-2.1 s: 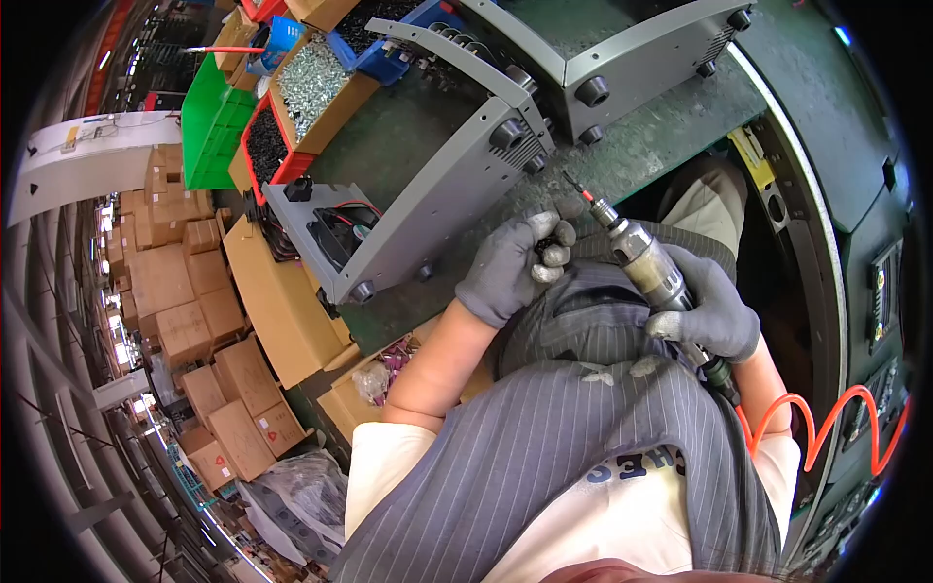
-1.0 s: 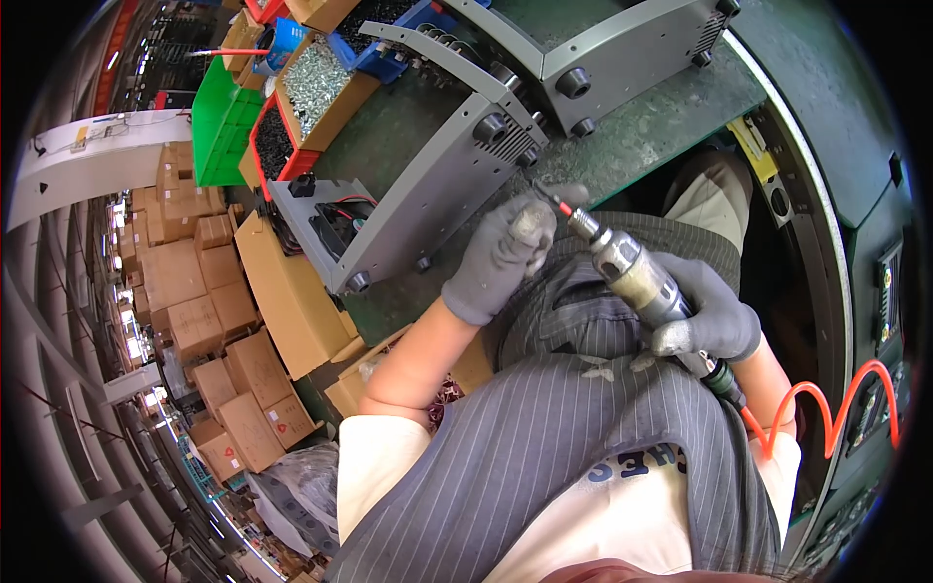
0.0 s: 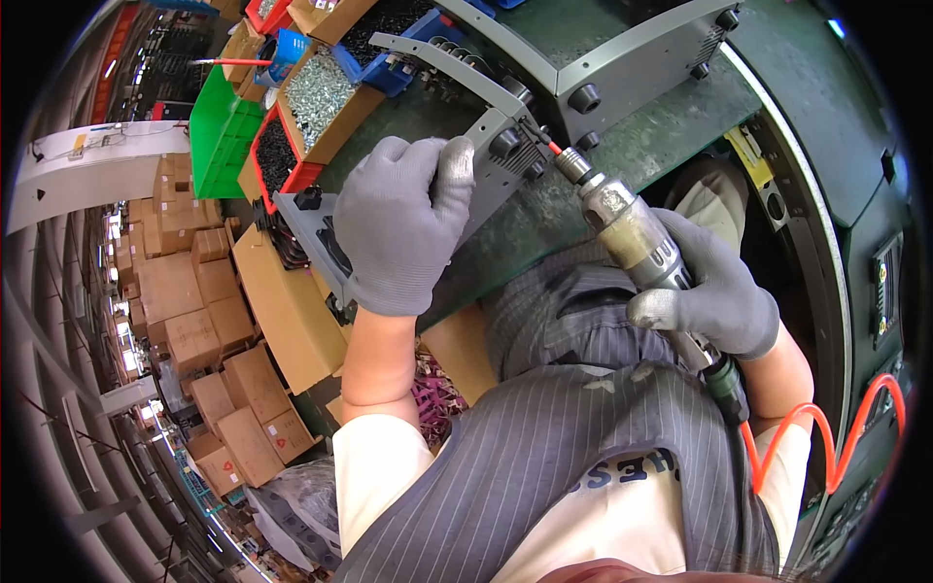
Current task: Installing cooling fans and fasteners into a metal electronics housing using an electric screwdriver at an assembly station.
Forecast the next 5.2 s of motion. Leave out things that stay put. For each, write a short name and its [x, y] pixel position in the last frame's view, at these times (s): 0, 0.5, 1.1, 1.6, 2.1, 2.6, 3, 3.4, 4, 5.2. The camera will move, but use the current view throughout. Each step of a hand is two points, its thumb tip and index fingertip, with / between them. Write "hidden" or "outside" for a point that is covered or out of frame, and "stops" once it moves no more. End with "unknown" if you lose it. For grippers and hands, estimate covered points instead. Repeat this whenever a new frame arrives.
pneumatic screwdriver with orange coiled hose: [641, 246] [663, 273] [663, 285] [665, 292] [647, 293] [649, 294] [649, 300] [645, 255] [630, 249] [649, 251]
gray metal housing with cooling fan: [474, 197] [474, 197] [474, 197] [474, 197] [474, 197] [474, 197] [474, 197] [474, 197] [441, 213] [437, 202]
left hand: [471, 150]/[454, 159] [532, 199]/[560, 187] [537, 205]/[560, 190] [531, 189]/[558, 206] [536, 179]/[558, 215] [543, 175]/[555, 213] [559, 198]/[557, 227] [430, 142]/[439, 162] [510, 177]/[532, 147] [227, 161]/[245, 154]
right hand: [638, 309]/[627, 234] [671, 338]/[651, 262] [675, 347]/[650, 276] [680, 354]/[650, 282] [665, 353]/[633, 276] [667, 354]/[635, 287] [665, 356]/[635, 292] [645, 289]/[624, 241] [627, 279]/[613, 240] [660, 299]/[645, 245]

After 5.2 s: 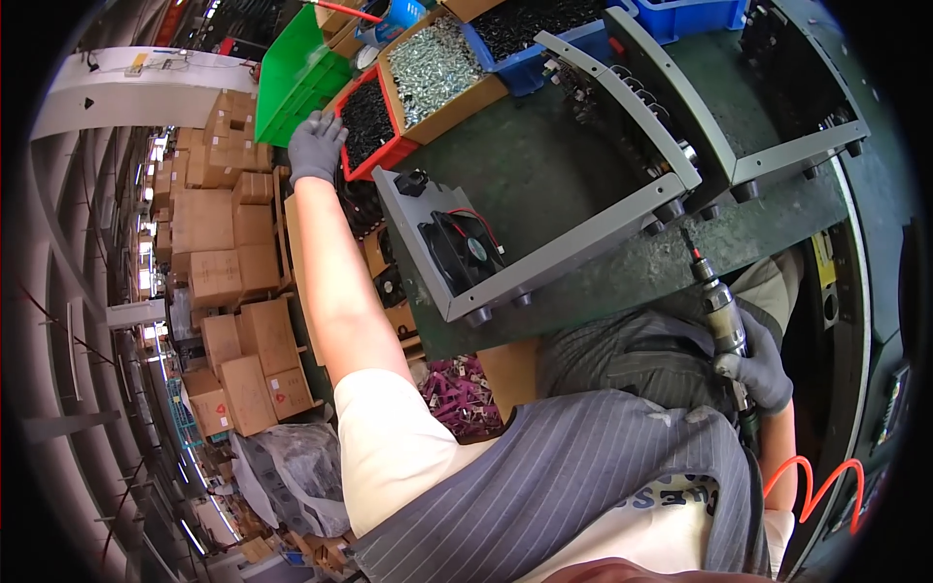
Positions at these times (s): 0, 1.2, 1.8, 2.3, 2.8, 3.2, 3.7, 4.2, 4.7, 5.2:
pneumatic screwdriver with orange coiled hose: [725, 321] [835, 356] [863, 340] stops
gray metal housing with cooling fan: [547, 248] [547, 248] [547, 248] [529, 200] [721, 51] hidden hidden hidden hidden hidden
gray metal housing with cooling fan: [758, 124] [884, 163] hidden hidden hidden hidden hidden hidden hidden hidden
dark green conveyor pallet: [882, 204] [882, 204] [882, 204] [882, 204] [882, 204] [882, 204] [867, 138] [821, 47] hidden hidden
right hand: [724, 369]/[718, 311] [833, 343]/[830, 347] [891, 264]/[903, 247] [897, 263]/[902, 243] [898, 274]/[903, 255] [866, 349]/[890, 312] [871, 342]/[886, 303] [841, 165]/[842, 126] [879, 298]/[883, 275] [877, 284]/[880, 274]

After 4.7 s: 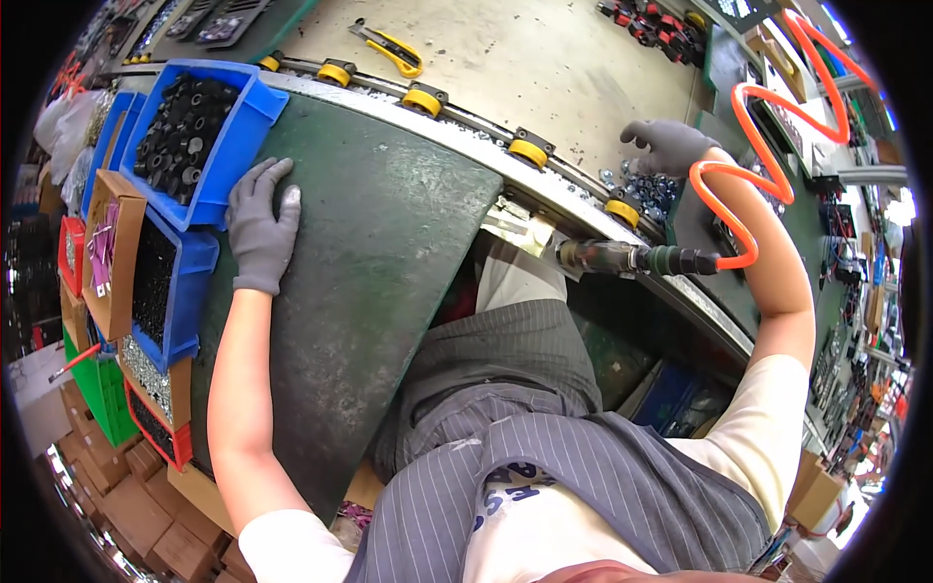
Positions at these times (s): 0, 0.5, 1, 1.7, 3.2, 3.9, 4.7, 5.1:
dark green conveyor pallet: [773, 219] [773, 219] [747, 220] [706, 176] [580, 65] [562, 72] stops
left hand: [294, 191]/[287, 164] [293, 184]/[287, 160] [279, 187]/[277, 165] [284, 183]/[281, 161] [374, 170]/[365, 131] [114, 259]/[104, 269] [118, 231]/[110, 233] [112, 234]/[104, 229]
right hand: [638, 165]/[628, 137] [627, 153]/[624, 139] [808, 306]/[808, 302] [771, 284]/[770, 280] [707, 163]/[695, 147] [723, 162]/[707, 157] [728, 166]/[715, 157] [722, 170]/[714, 158]

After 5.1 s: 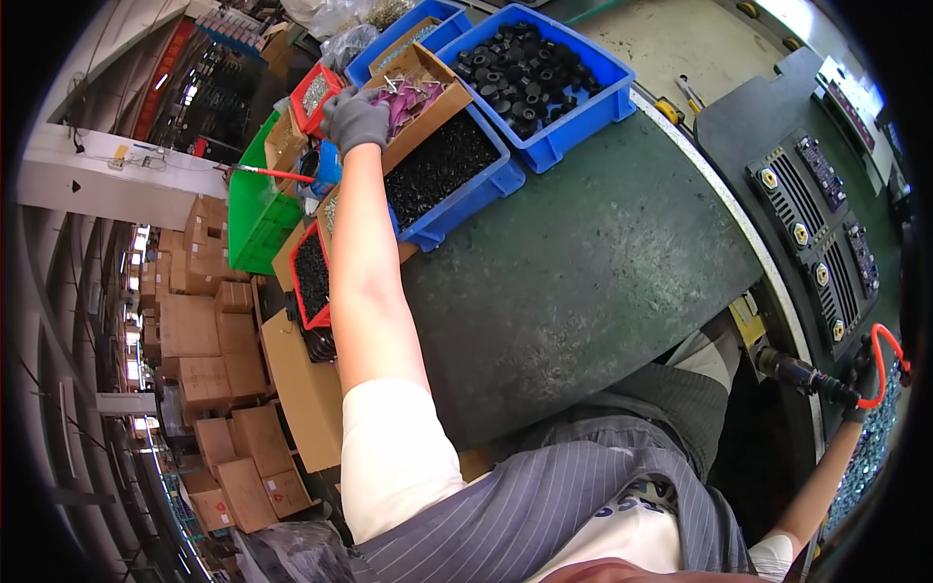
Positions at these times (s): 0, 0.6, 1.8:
left hand: [388, 104]/[379, 95] [356, 95]/[352, 90] [610, 230]/[608, 214]

